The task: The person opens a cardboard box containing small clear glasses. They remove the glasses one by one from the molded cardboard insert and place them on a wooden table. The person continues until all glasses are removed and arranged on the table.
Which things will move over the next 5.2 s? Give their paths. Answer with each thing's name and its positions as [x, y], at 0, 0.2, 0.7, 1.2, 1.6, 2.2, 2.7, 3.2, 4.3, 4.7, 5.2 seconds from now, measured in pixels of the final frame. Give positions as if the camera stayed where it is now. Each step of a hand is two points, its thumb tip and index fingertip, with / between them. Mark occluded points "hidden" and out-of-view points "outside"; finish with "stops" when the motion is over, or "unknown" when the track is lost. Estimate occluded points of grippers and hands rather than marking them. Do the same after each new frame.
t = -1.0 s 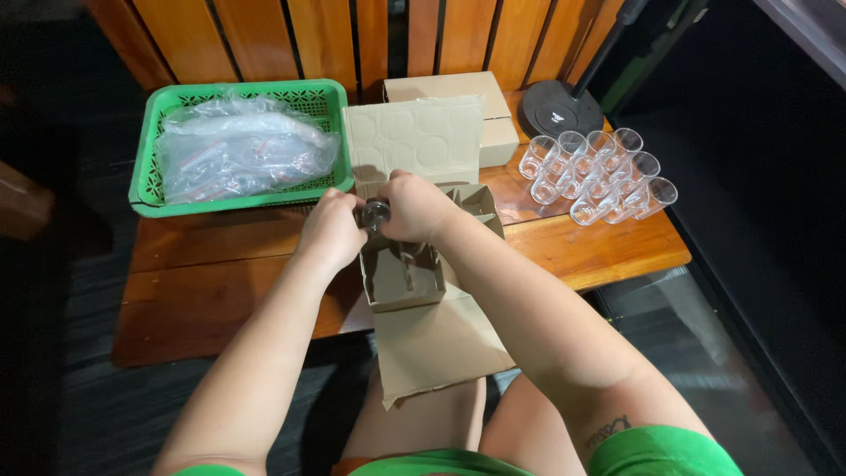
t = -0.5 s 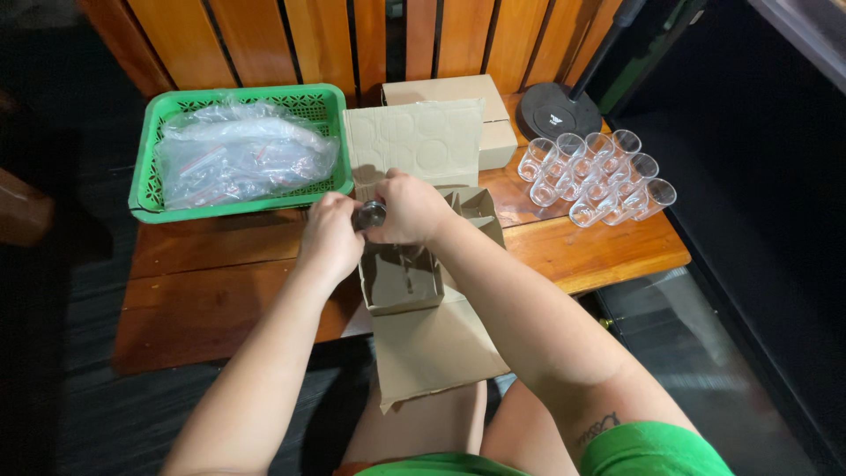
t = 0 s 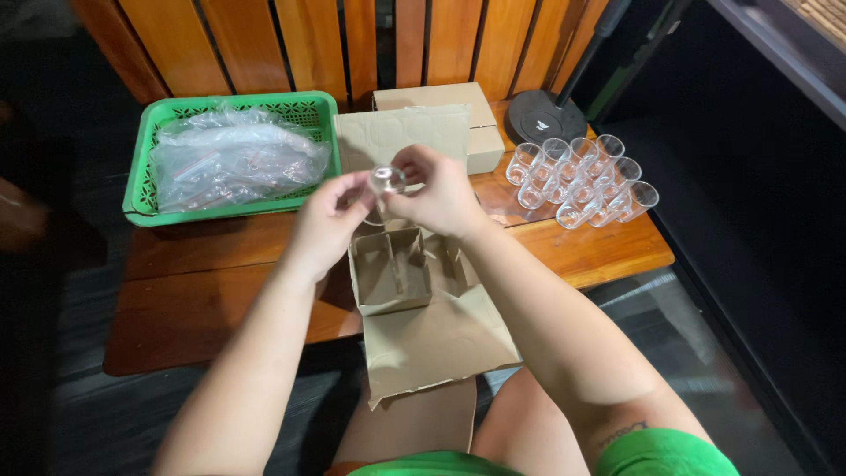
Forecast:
small clear shot glass: [386, 182] [422, 173] [537, 188] [551, 210] stops
cardboard box with dividers: [415, 254] [415, 254] [415, 254] [415, 254] [415, 254] [415, 254] [415, 254] [415, 254] [426, 244] [424, 238] [424, 237]
left hand: [377, 197]/[371, 173] [413, 191]/[408, 186] [545, 203]/[524, 203] [555, 236]/[539, 213] [555, 234]/[546, 213] [561, 233]/[538, 211] [518, 252]/[514, 224] [379, 421]/[374, 415] [397, 276]/[385, 260] [394, 254]/[383, 260] [387, 252]/[380, 255]
right hand: [383, 196]/[393, 168] [429, 184]/[439, 148] [539, 208]/[561, 182] [541, 241]/[566, 217] [541, 237]/[564, 218] [553, 234]/[561, 235] [555, 264]/[558, 259] [521, 389]/[518, 392] [486, 265]/[486, 249] [476, 238]/[474, 236] [476, 234]/[474, 235]

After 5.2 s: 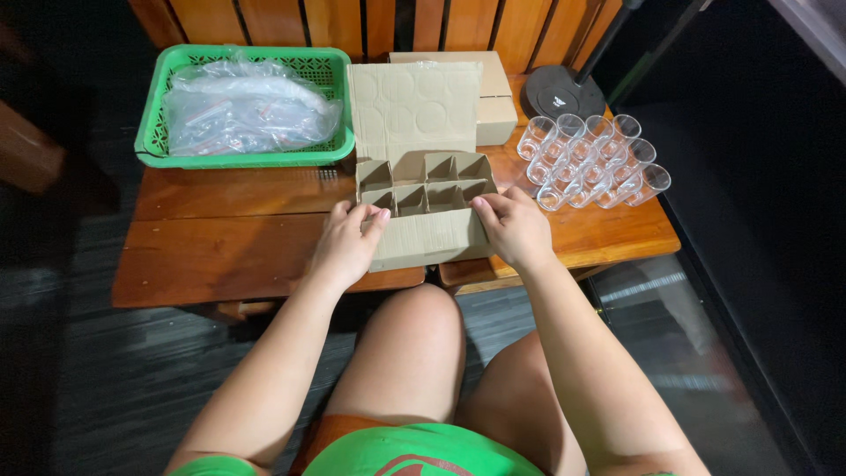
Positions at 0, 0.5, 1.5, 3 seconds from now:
cardboard box with dividers: [426, 204] [426, 206] [427, 205] [438, 230]
left hand: [386, 213]/[379, 217] [392, 227]/[376, 222] [393, 212]/[348, 181] [383, 203]/[376, 189]
right hand: [477, 202]/[475, 203] [476, 212]/[473, 207] [468, 205]/[499, 177] [525, 260]/[510, 273]

